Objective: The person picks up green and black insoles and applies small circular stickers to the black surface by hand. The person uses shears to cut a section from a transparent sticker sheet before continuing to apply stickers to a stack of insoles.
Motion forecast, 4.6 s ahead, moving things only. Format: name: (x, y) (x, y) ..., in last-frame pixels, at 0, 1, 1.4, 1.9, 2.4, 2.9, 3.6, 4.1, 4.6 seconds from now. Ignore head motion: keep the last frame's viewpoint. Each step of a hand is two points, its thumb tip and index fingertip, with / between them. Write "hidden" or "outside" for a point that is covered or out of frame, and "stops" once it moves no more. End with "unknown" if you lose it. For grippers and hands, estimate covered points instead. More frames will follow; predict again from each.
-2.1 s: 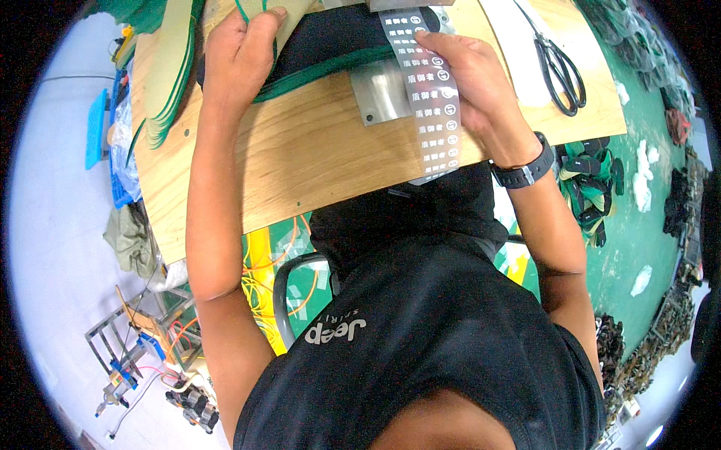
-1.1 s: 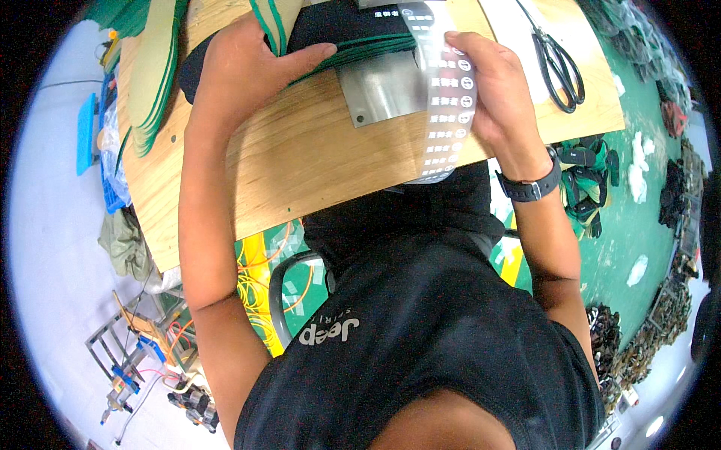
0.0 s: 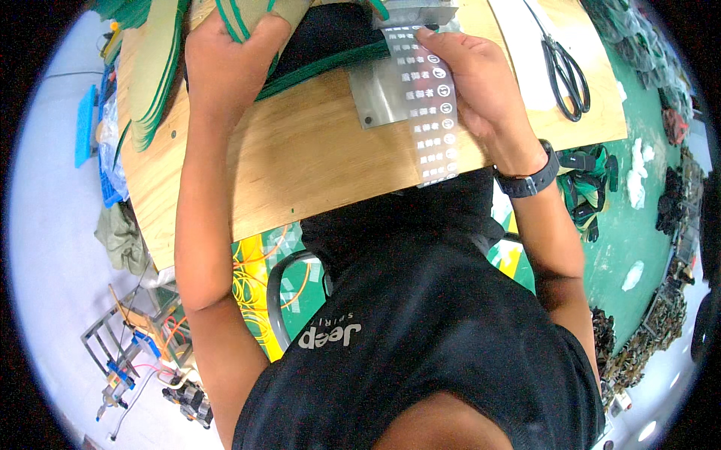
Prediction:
stack of green and black insoles: (288, 45) (284, 39) (278, 45) (292, 43) (300, 35) (269, 39) (297, 33) (310, 38) (276, 15)
transparent logo sticker sheet: (428, 99) (454, 98) (429, 96) (425, 100) (440, 93) (430, 94) (430, 95) (425, 99) (447, 89)
left hand: (261, 16)/(248, 19) (265, 10)/(254, 10) (246, 8)/(250, 8) (281, 20)/(266, 17) (327, 46)/(298, 21) (249, 14)/(239, 23) (305, 43)/(288, 11) (339, 54)/(316, 6) (296, 25)/(275, 21)
right hand: (424, 31)/(417, 53) (456, 45)/(443, 54) (421, 39)/(412, 54) (415, 35)/(410, 58) (438, 38)/(428, 51) (418, 35)/(408, 48) (433, 33)/(427, 58) (429, 37)/(424, 62) (452, 37)/(446, 54)

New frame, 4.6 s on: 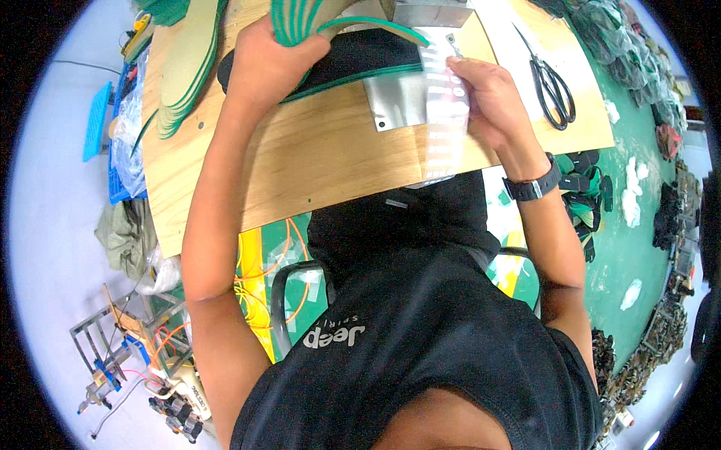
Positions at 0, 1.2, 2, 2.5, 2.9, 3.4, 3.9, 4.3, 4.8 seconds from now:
stack of green and black insoles: (306, 32) (322, 47) (312, 41) (278, 50) (277, 44) (306, 35) (323, 43) (275, 32) (265, 46)
transparent logo sticker sheet: (446, 103) (421, 113) (445, 119) (418, 114) (424, 113) (421, 114) (428, 116) (422, 114) (420, 114)
left hand: (323, 42)/(304, 36) (333, 59)/(317, 35) (316, 51)/(299, 33) (288, 39)/(278, 30) (289, 41)/(277, 34) (316, 54)/(297, 23) (334, 67)/(320, 7) (283, 39)/(272, 34) (276, 35)/(265, 28)
right hand: (450, 59)/(446, 74) (420, 62)/(421, 88) (455, 58)/(451, 76) (420, 68)/(430, 91) (420, 69)/(430, 93) (417, 66)/(429, 96) (442, 66)/(436, 88) (423, 59)/(427, 82) (414, 64)/(429, 91)

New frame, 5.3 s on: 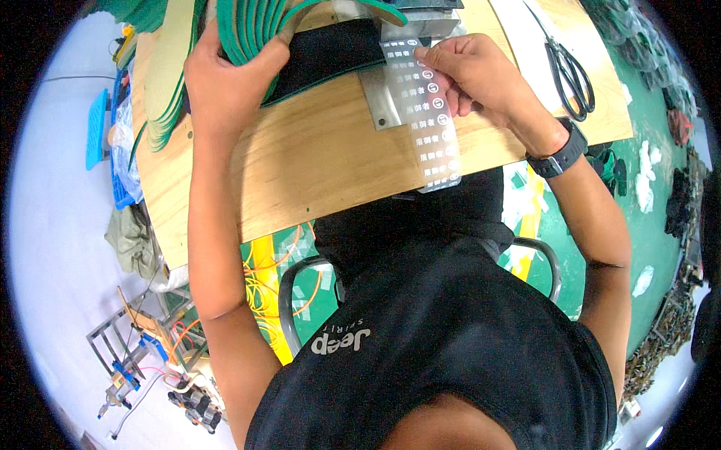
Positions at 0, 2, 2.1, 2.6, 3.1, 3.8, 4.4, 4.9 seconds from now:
stack of green and black insoles: (257, 32) (300, 34) (251, 27) (225, 36) (228, 37) (232, 36) (245, 30) (269, 33)
transparent logo sticker sheet: (426, 108) (443, 107) (426, 108) (419, 103) (421, 100) (426, 105) (434, 100) (440, 104)
left hand: (276, 36)/(254, 32) (307, 48)/outside (261, 41)/(245, 18) (241, 43)/(227, 31) (242, 41)/(228, 28) (246, 40)/(235, 28) (262, 35)/(247, 25) (283, 41)/(264, 23)
right hand: (417, 50)/(436, 82) (451, 33)/(446, 53) (421, 46)/(425, 70) (412, 51)/(426, 79) (413, 53)/(429, 81) (418, 47)/(433, 80) (445, 58)/(443, 84) (447, 67)/(455, 92)

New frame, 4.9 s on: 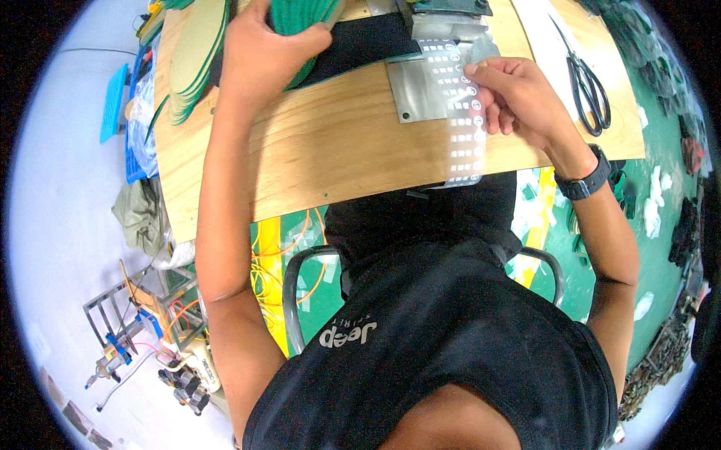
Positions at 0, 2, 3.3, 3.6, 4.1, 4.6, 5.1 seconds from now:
stack of green and black insoles: (302, 18) (250, 41) hidden (618, 109) (604, 84) stops
black-handled shears: (579, 74) (579, 74) (635, 234) (619, 235) (539, 232) (460, 197) (464, 196)
black insole with two white logos: (344, 45) (344, 45) (344, 45) (344, 45) (328, 90) (355, 136) (363, 138)
left hand: (315, 27)/(298, 9) (269, 75)/(246, 44) unknown

